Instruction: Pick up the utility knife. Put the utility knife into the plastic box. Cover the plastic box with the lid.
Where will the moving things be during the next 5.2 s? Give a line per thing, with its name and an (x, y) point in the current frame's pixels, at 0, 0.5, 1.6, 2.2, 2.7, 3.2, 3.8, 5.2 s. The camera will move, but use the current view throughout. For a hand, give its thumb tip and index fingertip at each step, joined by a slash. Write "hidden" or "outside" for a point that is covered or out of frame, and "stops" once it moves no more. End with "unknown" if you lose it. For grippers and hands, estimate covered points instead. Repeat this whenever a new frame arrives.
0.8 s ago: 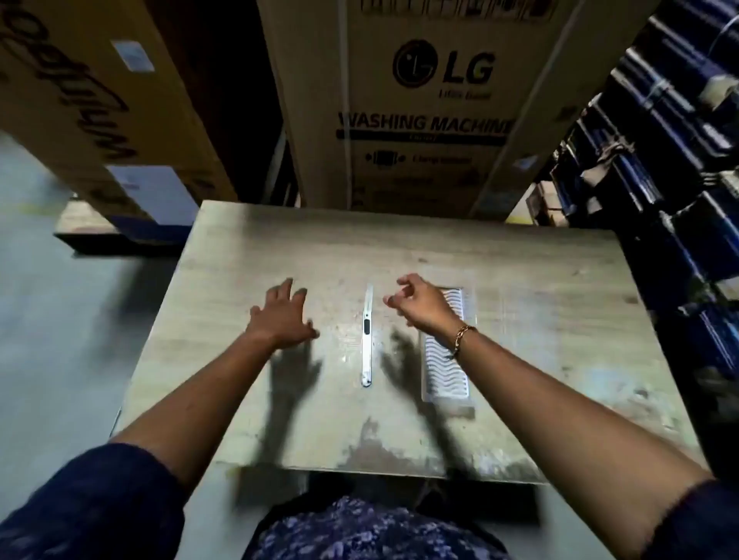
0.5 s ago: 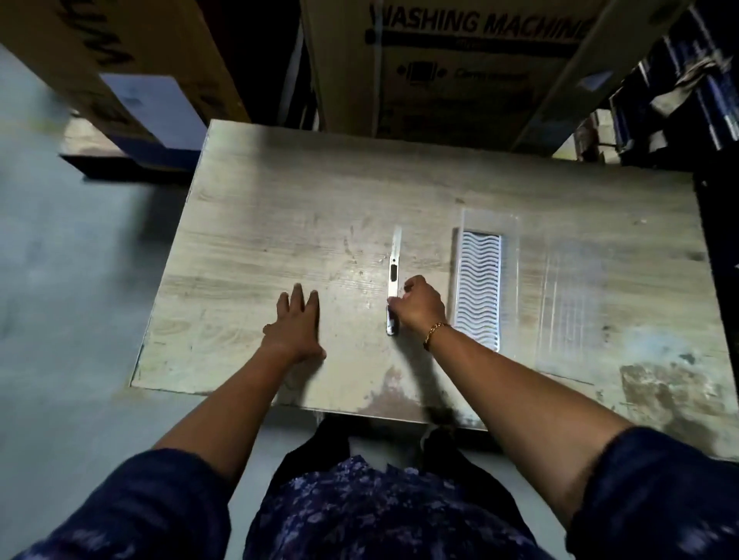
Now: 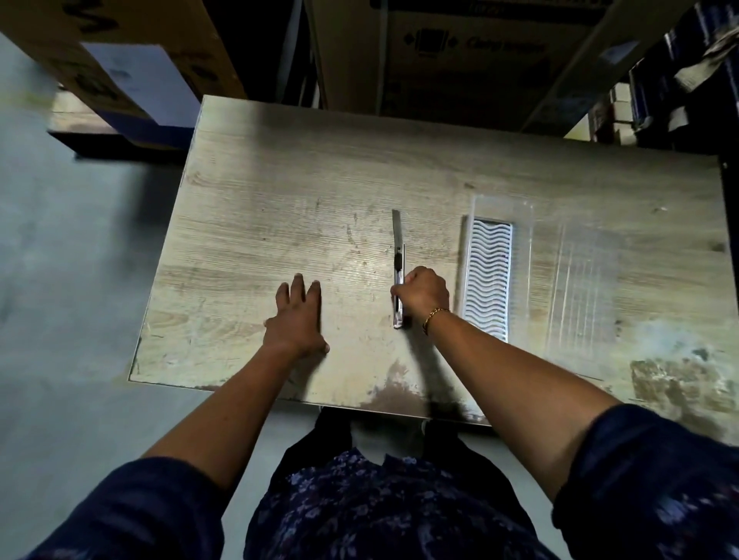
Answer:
silver utility knife: (398, 281) (415, 261) (473, 252) (531, 237) (523, 281) (489, 286) (488, 291) (487, 293)
clear plastic lid: (583, 298) (583, 298) (583, 298) (583, 298) (583, 298) (583, 298) (583, 298) (501, 259)
left hand: (326, 351)/(313, 282) (325, 351)/(312, 281) (341, 350)/(329, 281) (364, 349)/(352, 283) (376, 348)/(368, 285) (379, 349)/(369, 285) (379, 349)/(369, 284) (476, 293)/(476, 269)
right hand: (398, 292)/(403, 288) (417, 275)/(416, 267) (474, 288)/(459, 249) (533, 281)/(536, 225) (526, 307)/(514, 265) (499, 279)/(495, 280) (496, 282)/(496, 282) (544, 302)/(545, 293)

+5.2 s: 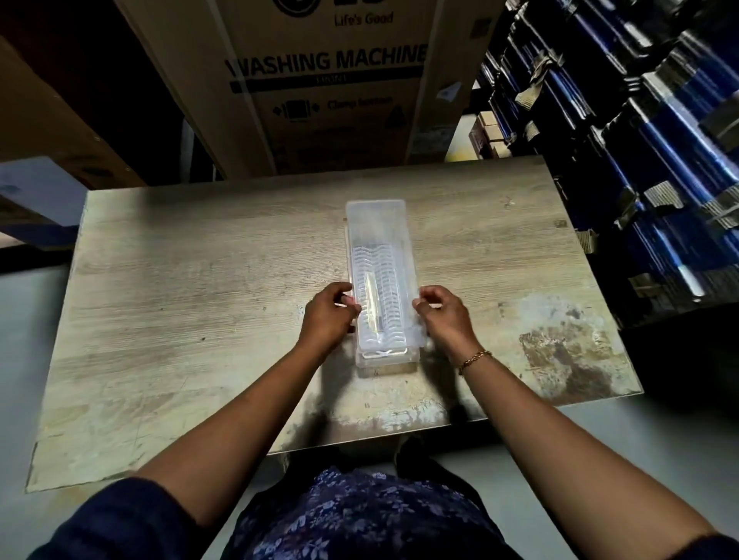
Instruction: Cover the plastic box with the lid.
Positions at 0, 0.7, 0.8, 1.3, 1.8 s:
clear plastic lid: (385, 275) (379, 291) stops
left hand: (354, 309)/(353, 288) (359, 331)/(349, 308) (362, 334)/(347, 311) (362, 346)/(351, 277) (359, 344)/(354, 275)
right hand: (415, 302)/(415, 294) (413, 329)/(409, 310) (410, 329)/(412, 308) (406, 330)/(409, 270) (405, 327)/(401, 270)

